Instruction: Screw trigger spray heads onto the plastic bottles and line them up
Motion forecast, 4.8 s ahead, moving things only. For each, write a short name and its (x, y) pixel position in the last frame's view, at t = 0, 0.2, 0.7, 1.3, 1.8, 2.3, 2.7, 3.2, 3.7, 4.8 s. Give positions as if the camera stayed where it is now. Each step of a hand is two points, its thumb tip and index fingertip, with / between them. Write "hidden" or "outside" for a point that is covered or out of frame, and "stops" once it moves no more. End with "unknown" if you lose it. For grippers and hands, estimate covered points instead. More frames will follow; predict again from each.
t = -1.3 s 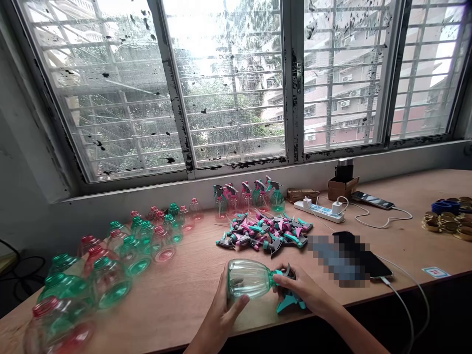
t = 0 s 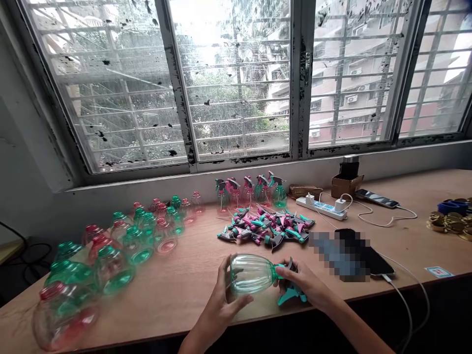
left hand: (249, 293)/(233, 253) (252, 298)/(234, 252) (247, 292)/(234, 253) (249, 292)/(234, 251) (245, 289)/(233, 252) (247, 292)/(229, 252) (248, 290)/(227, 250) (250, 291)/(229, 251) (247, 285)/(233, 249) (241, 275)/(238, 251)
right hand: (275, 268)/(278, 272) (276, 267)/(278, 277) (277, 266)/(280, 278) (278, 264)/(281, 274) (278, 262)/(279, 268) (277, 266)/(278, 270) (275, 268)/(277, 272) (275, 268)/(278, 274) (275, 277)/(275, 266) (273, 277)/(274, 282)

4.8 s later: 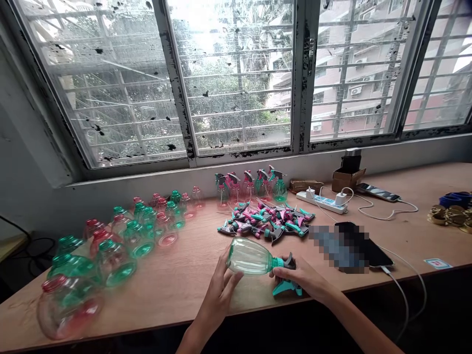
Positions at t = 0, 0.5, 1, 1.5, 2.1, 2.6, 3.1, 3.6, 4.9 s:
left hand: (241, 268)/(237, 244) (239, 268)/(238, 259) (237, 267)/(228, 249) (236, 268)/(227, 245) (241, 271)/(236, 245) (241, 270)/(235, 244) (240, 271)/(236, 246) (239, 271)/(234, 248) (243, 283)/(234, 251)
right hand: (272, 269)/(273, 274) (272, 266)/(274, 279) (271, 270)/(272, 278) (272, 268)/(272, 280) (272, 267)/(273, 281) (274, 261)/(277, 283) (273, 263)/(276, 284) (274, 262)/(276, 287) (275, 259)/(278, 283)

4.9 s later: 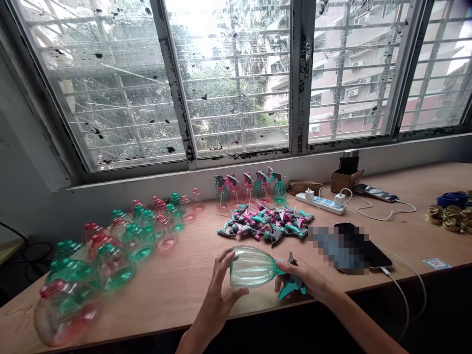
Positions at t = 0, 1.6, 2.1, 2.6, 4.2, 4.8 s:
green plastic bottle: (253, 267) (247, 206) (212, 207) (218, 202) (221, 205) (221, 206)
teal and grey spray head: (291, 276) (250, 181) (203, 190) (216, 188) stops
left hand: (244, 286)/(234, 253) (239, 212)/(239, 208) (213, 210)/(209, 207) (218, 213)/(214, 210) (221, 215)/(217, 210) unknown
right hand: (275, 262)/(278, 285) (279, 252)/(271, 276) (276, 255)/(271, 277) (275, 258)/(271, 277) (232, 210)/(232, 206) (237, 215)/(238, 211)

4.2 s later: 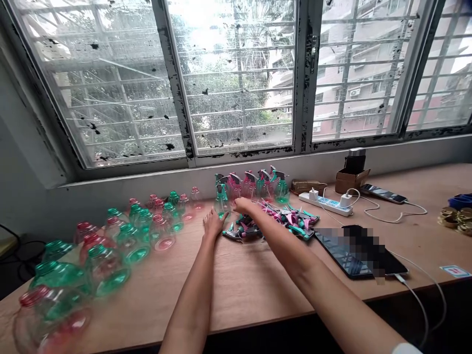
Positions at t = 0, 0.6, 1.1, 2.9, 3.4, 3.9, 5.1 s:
pink plastic bottle: (162, 234) (162, 234) (162, 234) (162, 234) (162, 234) (178, 233) (241, 274)
pink and grey spray head: hidden hidden hidden hidden hidden (295, 222) (257, 235)
bunch of teal spray heads: hidden hidden (250, 214) (298, 253) stops
right hand: (233, 210)/(233, 206) (239, 215)/(239, 211) (239, 218)/(239, 216) unknown

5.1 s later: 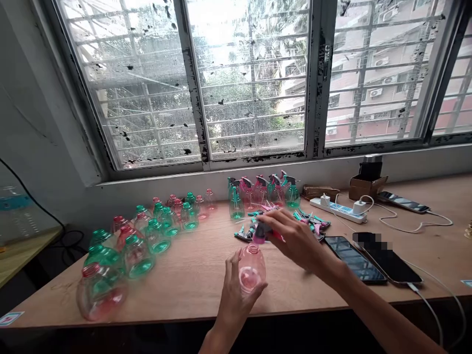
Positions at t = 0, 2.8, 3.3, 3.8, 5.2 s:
pink and grey spray head: (267, 232) (300, 282) stops
right hand: (269, 231)/(255, 218) (285, 270)/(289, 272) stops

